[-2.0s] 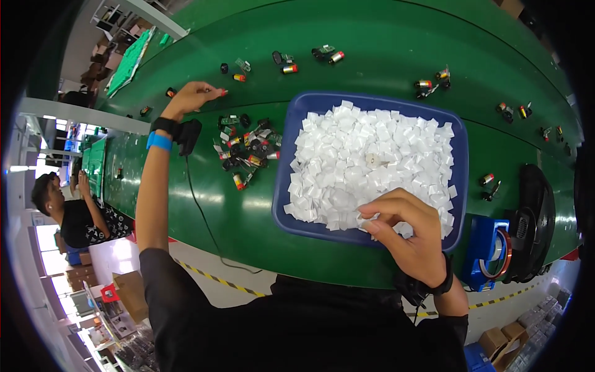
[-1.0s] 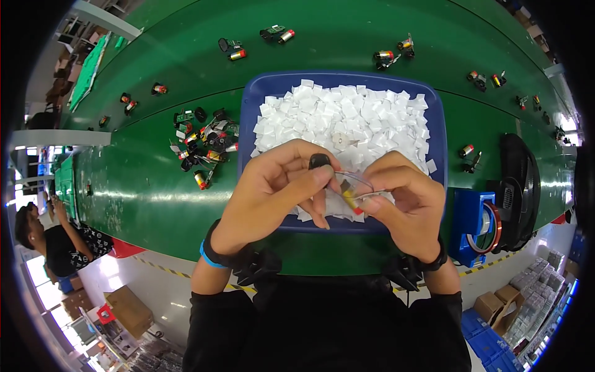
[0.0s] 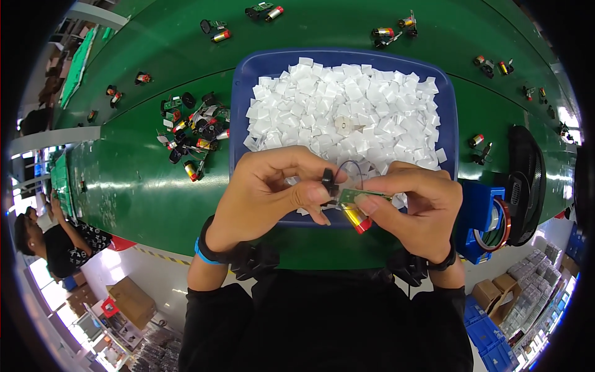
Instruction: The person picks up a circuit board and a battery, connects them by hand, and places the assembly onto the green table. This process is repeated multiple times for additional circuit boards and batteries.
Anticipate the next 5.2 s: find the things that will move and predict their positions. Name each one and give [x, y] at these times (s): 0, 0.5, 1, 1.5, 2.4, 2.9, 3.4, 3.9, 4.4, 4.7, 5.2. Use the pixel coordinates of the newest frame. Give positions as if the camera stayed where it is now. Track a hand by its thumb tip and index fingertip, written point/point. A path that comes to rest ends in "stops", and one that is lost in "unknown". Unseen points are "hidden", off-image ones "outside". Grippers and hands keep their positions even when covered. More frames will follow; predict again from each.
circuit board with battery: [350, 200] [348, 200] [346, 195] [344, 179] [339, 163] [328, 166] [337, 165] [338, 184] [343, 187] [333, 177] [340, 178]
left hand: [325, 192]/[335, 174] [329, 193]/[334, 177] [334, 193]/[335, 176] [340, 197]/[337, 170] [337, 179]/[338, 170] [326, 173]/[316, 165] [332, 174]/[324, 168] [329, 181]/[328, 175] [324, 186]/[332, 162] [324, 181]/[338, 156] [330, 199]/[343, 167]
right hand: [361, 208]/[364, 184] [359, 205]/[361, 185] [357, 199]/[357, 182] [360, 189]/[362, 174] [363, 195]/[365, 188] [361, 183]/[368, 166] [370, 175]/[373, 159] [352, 202]/[350, 169] [354, 212]/[355, 192] [353, 206]/[355, 195] [369, 192]/[366, 181]

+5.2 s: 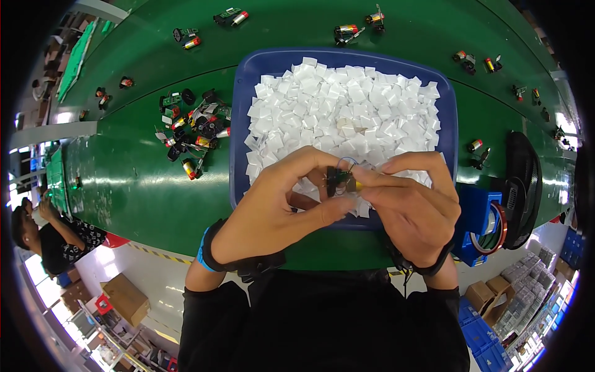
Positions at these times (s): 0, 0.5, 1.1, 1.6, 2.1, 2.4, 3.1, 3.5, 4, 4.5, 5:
circuit board with battery: [344, 180] [348, 174] [354, 183] [343, 201] [328, 122] [209, 38] stops
circuit board with battery: [187, 38] [187, 38] [187, 38] [187, 38] [187, 38] [187, 38] [306, 158] [352, 154] [348, 162] [340, 176] [342, 168]
left hand: [331, 200]/[346, 169] [335, 190]/[342, 155] [335, 198]/[345, 159] [335, 211]/[346, 188] [329, 116]/[326, 114] [196, 8]/[181, 7] [295, 166]/[293, 126] [336, 185]/[331, 174] [324, 197]/[324, 186] [332, 203]/[332, 167] [332, 190]/[330, 147]
right hand: [371, 194]/[369, 184] [365, 202]/[384, 180] [359, 200]/[368, 183] [350, 221]/[352, 188] [348, 202]/[357, 151] [355, 193]/[364, 157] [352, 195]/[361, 169] [375, 179]/[379, 170] [377, 183]/[373, 172] [361, 197]/[368, 174] [389, 166]/[391, 152]

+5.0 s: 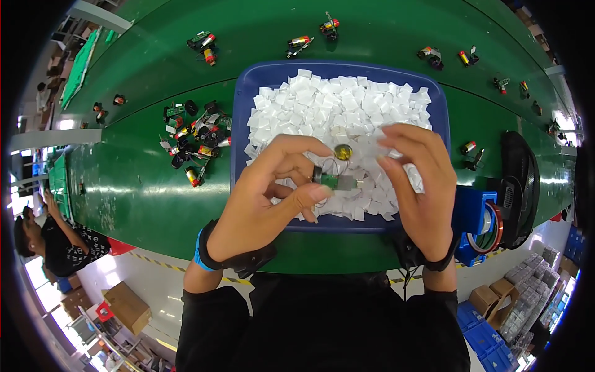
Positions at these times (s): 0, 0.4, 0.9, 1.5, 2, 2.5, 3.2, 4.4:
circuit board with battery: [336, 173] [353, 216] [351, 221] [337, 196] [335, 182] [338, 182] [347, 177] [335, 191]
left hand: [326, 194]/[323, 154] [331, 216]/[336, 172] [335, 238]/[345, 202] [329, 203]/[331, 174] [328, 186]/[340, 162] [333, 203]/[344, 172] [333, 196]/[332, 159] [336, 203]/[339, 180]
right hand: [380, 170]/[381, 156] [368, 199]/[362, 186] [360, 205]/[358, 196] [354, 217]/[355, 205] [355, 205]/[358, 196] [365, 189]/[367, 182] [352, 204]/[360, 183] [345, 214]/[355, 181]

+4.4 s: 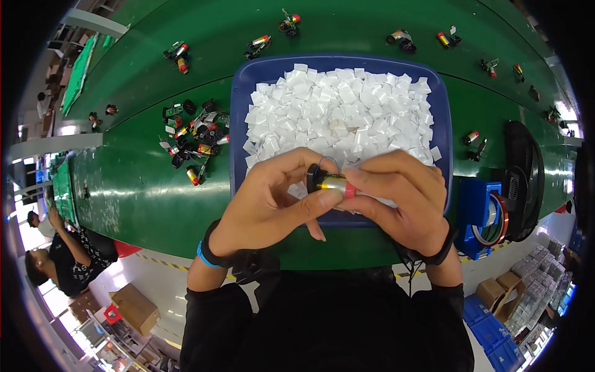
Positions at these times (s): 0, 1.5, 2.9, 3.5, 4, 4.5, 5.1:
circuit board with battery: [331, 182] [192, 59] stops
circuit board with battery: [176, 51] [174, 55] [319, 158] [319, 157] [324, 160] [325, 167] [318, 166]
left hand: [335, 196]/[338, 172] [169, 51]/[162, 54] [324, 182]/[327, 163] [326, 179]/[323, 160] [323, 189]/[321, 161] [332, 203]/[327, 168] [324, 195]/[324, 168]
right hand: [345, 207]/[354, 173] [354, 175]/[354, 157] [352, 181]/[355, 171] [359, 182]/[364, 172] [363, 180]/[375, 166] [355, 185]/[358, 174] [355, 186]/[358, 178]

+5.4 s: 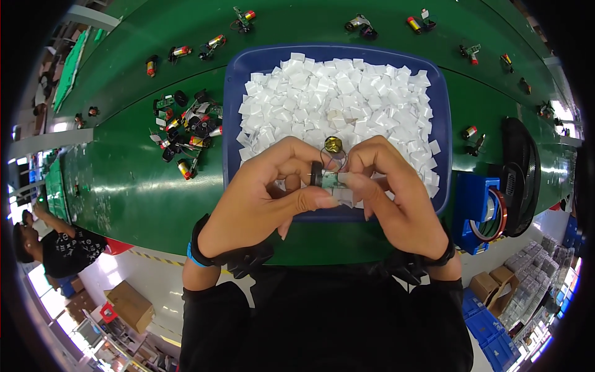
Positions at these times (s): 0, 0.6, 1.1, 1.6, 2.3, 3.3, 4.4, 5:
circuit board with battery: [331, 170] [338, 174] hidden hidden hidden [353, 158] [359, 157] [357, 154]
left hand: [328, 191]/[326, 165] [316, 175]/[321, 166] [281, 160]/[273, 145] [302, 163]/[292, 141] [318, 168]/[330, 156] [354, 173]/[352, 147] [354, 176]/[353, 151] [353, 171]/[353, 146]
right hand: [354, 180]/[352, 171] [359, 171]/[352, 144] [305, 200]/[318, 183] [321, 184]/[326, 164] [347, 206]/[342, 185] [364, 176]/[355, 163] [370, 175]/[363, 159] [369, 170]/[361, 156]

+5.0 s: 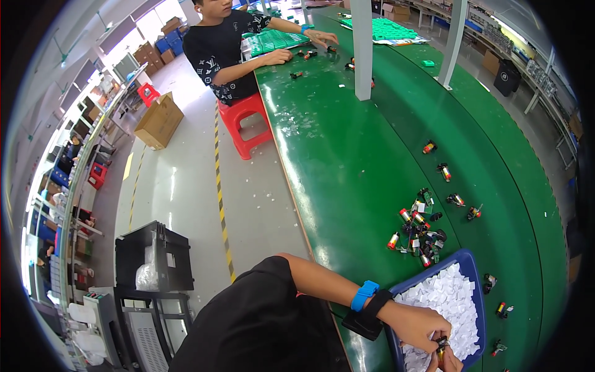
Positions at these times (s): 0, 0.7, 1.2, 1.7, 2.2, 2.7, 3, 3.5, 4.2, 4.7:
circuit board with battery: [442, 346] [434, 340] [430, 324] [434, 322] [432, 319] [434, 324] [437, 327] [445, 338] [438, 341] [436, 347]
left hand: [429, 349]/[437, 340] [418, 349]/[433, 341] [415, 321]/[423, 313] [419, 317]/[427, 312] [422, 316]/[424, 310] [425, 326]/[425, 316] [429, 328]/[427, 320] [432, 339]/[449, 322] [426, 345]/[447, 336] [428, 348]/[448, 340]
right hand: [437, 355]/[450, 349] [430, 351]/[444, 349] [428, 351]/[433, 350] [426, 348]/[429, 352] [424, 346]/[430, 349] [426, 344]/[429, 348] [428, 346]/[432, 350] [423, 361]/[443, 355] [438, 353]/[437, 347] [435, 354]/[436, 344]

